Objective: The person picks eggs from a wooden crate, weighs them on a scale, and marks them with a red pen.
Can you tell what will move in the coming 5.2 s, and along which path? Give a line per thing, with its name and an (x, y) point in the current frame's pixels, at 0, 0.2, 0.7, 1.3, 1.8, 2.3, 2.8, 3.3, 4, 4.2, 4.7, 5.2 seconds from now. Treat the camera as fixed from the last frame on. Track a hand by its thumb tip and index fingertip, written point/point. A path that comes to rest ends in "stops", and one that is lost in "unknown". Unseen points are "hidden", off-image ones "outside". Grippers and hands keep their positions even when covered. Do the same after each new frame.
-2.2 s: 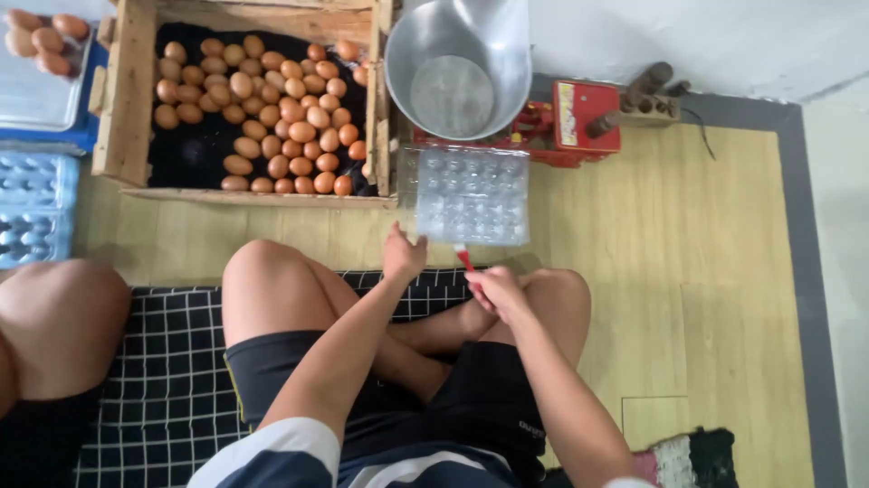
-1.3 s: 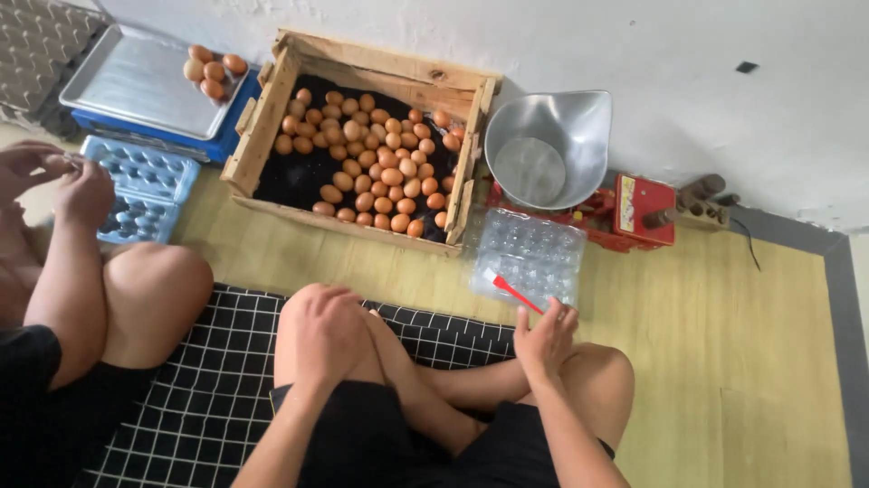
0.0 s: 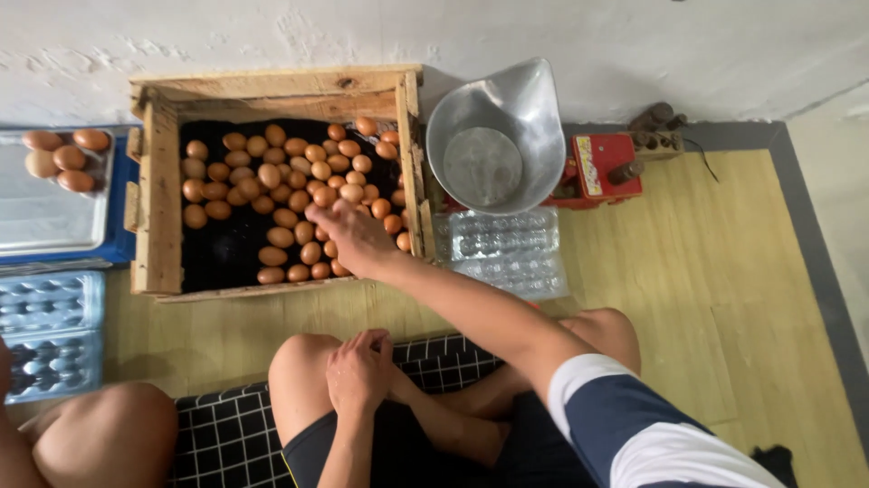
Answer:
brown egg: (326, 201) (445, 155) (486, 181) (486, 194) stops
brown egg: hidden hidden hidden hidden hidden (359, 220) (466, 382) (482, 295) (503, 177) stops
brown egg: (311, 252) (311, 252) (311, 252) (311, 252) (311, 252) (311, 252) (311, 252) (311, 252) (311, 252) (311, 252) (320, 253) (332, 255)
left hand: (384, 341)/(387, 338) (392, 343)/(389, 341) (390, 356)/(388, 356) (392, 329)/(388, 327) (380, 230)/(360, 199) (368, 232)/(360, 217) (480, 401)/(464, 379) (435, 363)/(420, 353) (438, 328)/(427, 320) (440, 322)/(429, 313) (324, 258)/(302, 245) (339, 257)/(327, 252)
right hand: (340, 239)/(308, 213) (447, 169)/(442, 139) (493, 194)/(485, 166) (534, 382)/(532, 374) (505, 378)/(506, 372) (499, 371)/(500, 367) (487, 369)/(474, 364) (483, 283)/(482, 275) (494, 180)/(502, 171) (487, 173)/(500, 153) (520, 395)/(516, 387) (510, 371)/(504, 364)

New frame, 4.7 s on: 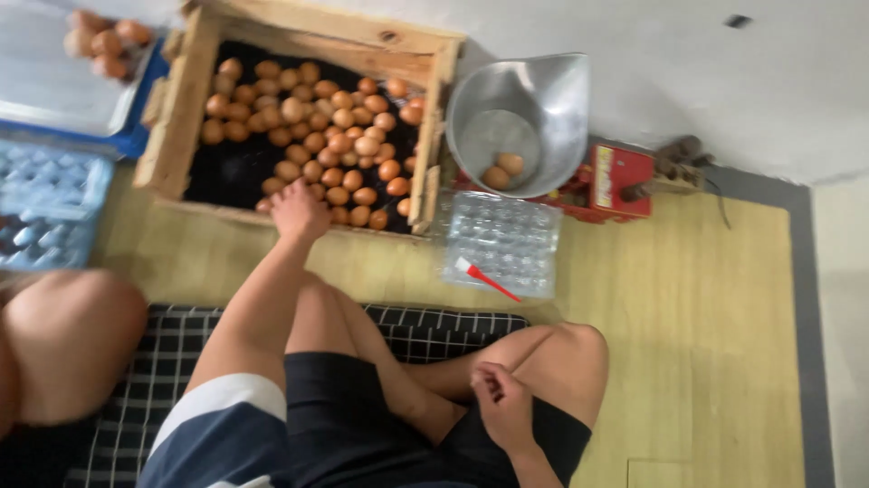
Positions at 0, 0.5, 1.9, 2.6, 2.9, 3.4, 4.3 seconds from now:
brown egg: (319, 200) (328, 200) (484, 153) (468, 162) stops
brown egg: (338, 195) (338, 195) (338, 195) (338, 195) (340, 201) (441, 331) (522, 155)
left hand: (322, 206)/(304, 190) (335, 203)/(325, 197) (373, 250)/(375, 247) (344, 202)/(319, 200) (354, 206)/(329, 204) (450, 352)/(439, 321) (432, 294)/(425, 287)
right hand: (476, 377)/(475, 369) (472, 350)/(469, 344) (491, 168)/(490, 151) (481, 369)/(479, 362) (467, 345)/(464, 341) (451, 319)/(436, 320) (518, 152)/(515, 144)

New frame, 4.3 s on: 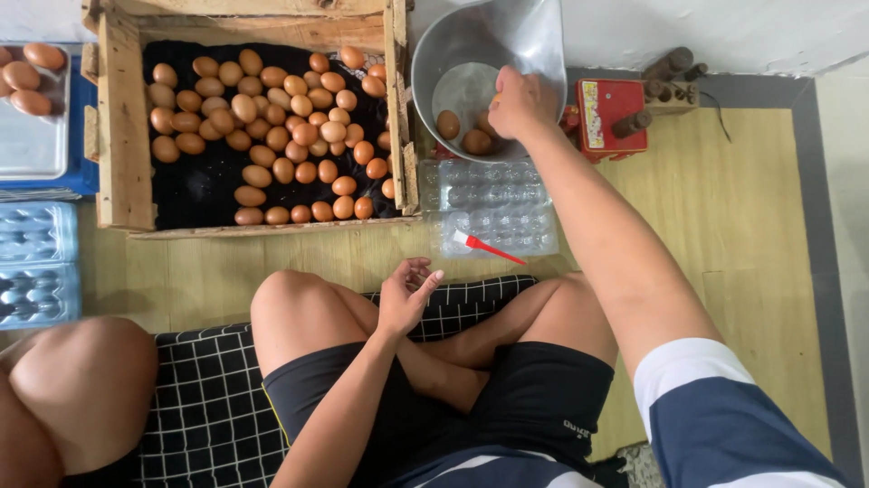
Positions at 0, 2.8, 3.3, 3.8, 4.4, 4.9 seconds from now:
brown egg: (257, 176) (257, 176) (250, 173) (427, 210) (492, 102) (496, 105)
brown egg: (250, 197) (250, 197) (245, 192) (416, 239) hidden hidden
left hand: (439, 274)/(431, 266) (277, 177)/(243, 151) (263, 166)/(241, 175) (415, 199)/(418, 217) (502, 113)/(465, 104) (508, 109)/(474, 92)

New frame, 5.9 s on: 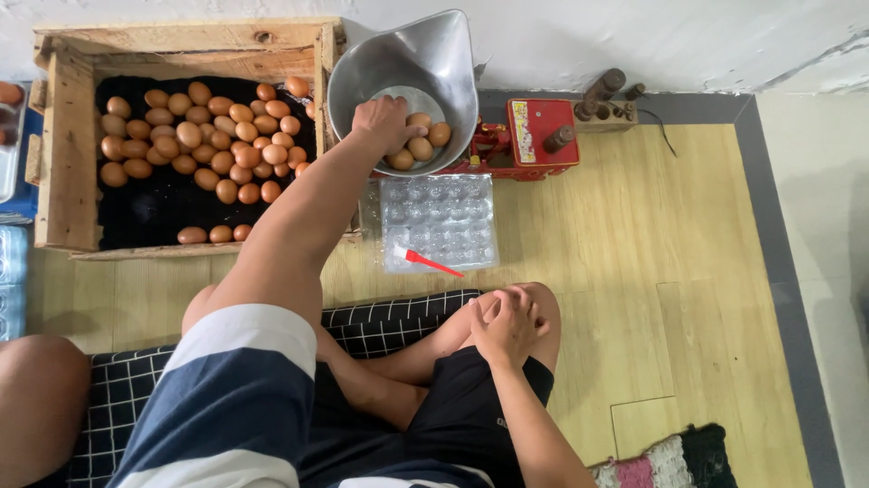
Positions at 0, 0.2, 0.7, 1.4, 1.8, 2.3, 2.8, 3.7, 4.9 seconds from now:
brown egg: (248, 192) (248, 192) (248, 192) (258, 200) (264, 205) (385, 331) (405, 99) (375, 109) (375, 109)
brown egg: (227, 191) (227, 191) (227, 191) (240, 196) (248, 200) (360, 341) (356, 303) (384, 319) hidden
left hand: (427, 132)/(396, 117) (423, 126)/(395, 117) (234, 73)/(238, 86) (273, 204)/(249, 188) (279, 220)/(252, 207) (378, 350)/(373, 319) (361, 306)/(359, 296) (388, 331)/(377, 302) (373, 303)/(367, 292)
right hand: (475, 303)/(496, 296) (477, 304)/(496, 300) (474, 309)/(492, 305) (465, 305)/(486, 298) (457, 307)/(475, 298) (385, 310)/(383, 322) (400, 98)/(397, 100) (376, 314)/(381, 300) (365, 92)/(369, 73)

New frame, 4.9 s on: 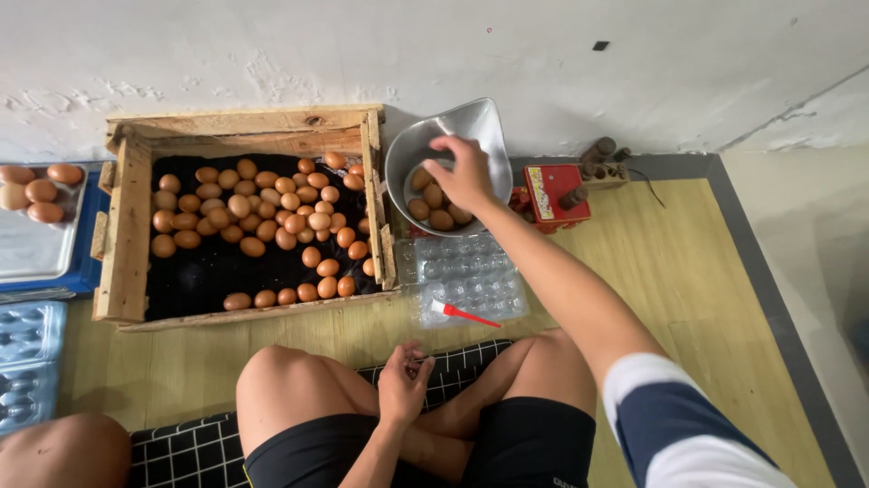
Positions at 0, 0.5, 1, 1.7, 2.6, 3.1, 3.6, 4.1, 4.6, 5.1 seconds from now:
brown egg: (311, 256) (311, 256) (304, 241) (474, 178) (467, 179) stops
brown egg: (327, 267) (327, 267) (327, 267) (327, 267) (327, 267) (327, 267) (327, 267) (327, 267) (332, 271) (415, 181)
left hand: (430, 357)/(421, 347) (323, 274)/(311, 260) (314, 238)/(303, 237) (477, 175)/(474, 156) (295, 257)/(297, 257) (333, 280)/(320, 265) (336, 283)/(323, 274) (332, 282)/(326, 278) (338, 278)/(327, 262) (427, 196)/(410, 176)
right hand: (427, 167)/(429, 152) (556, 415)/(558, 402) (550, 401)/(553, 392) (554, 396)/(560, 392) (544, 396)/(548, 394) (543, 402)/(547, 399) (542, 400)/(546, 399) stops

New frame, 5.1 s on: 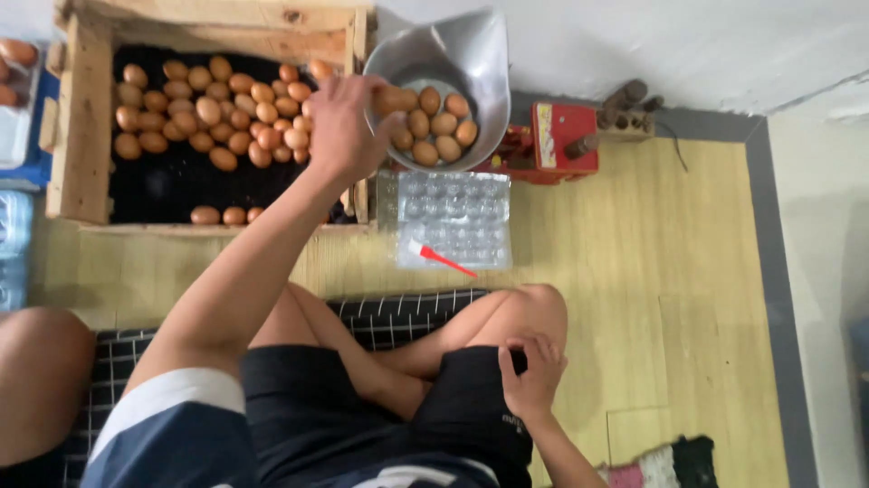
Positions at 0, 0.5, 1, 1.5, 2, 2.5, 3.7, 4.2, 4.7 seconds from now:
brown egg: (406, 100) (406, 100) (406, 100) (406, 100) (406, 100) (406, 100) (391, 105) (379, 156) (343, 243)
brown egg: (387, 100) (431, 103) stops
left hand: (398, 119)/(379, 93) (439, 114)/(428, 92) (435, 119)/(423, 93) (354, 216)/(346, 195) (330, 270)/(322, 250) (320, 271)/(312, 252) (288, 258)/(281, 249) (306, 252)/(299, 233) (357, 257)/(340, 223)
right hand: (503, 347)/(508, 347) (518, 354)/(519, 354) (518, 355)/(518, 354) (511, 354)/(513, 351) (511, 354)/(512, 354) (499, 343)/(503, 347) (399, 123)/(405, 95) (368, 170)/(377, 138) (335, 254)/(348, 228)

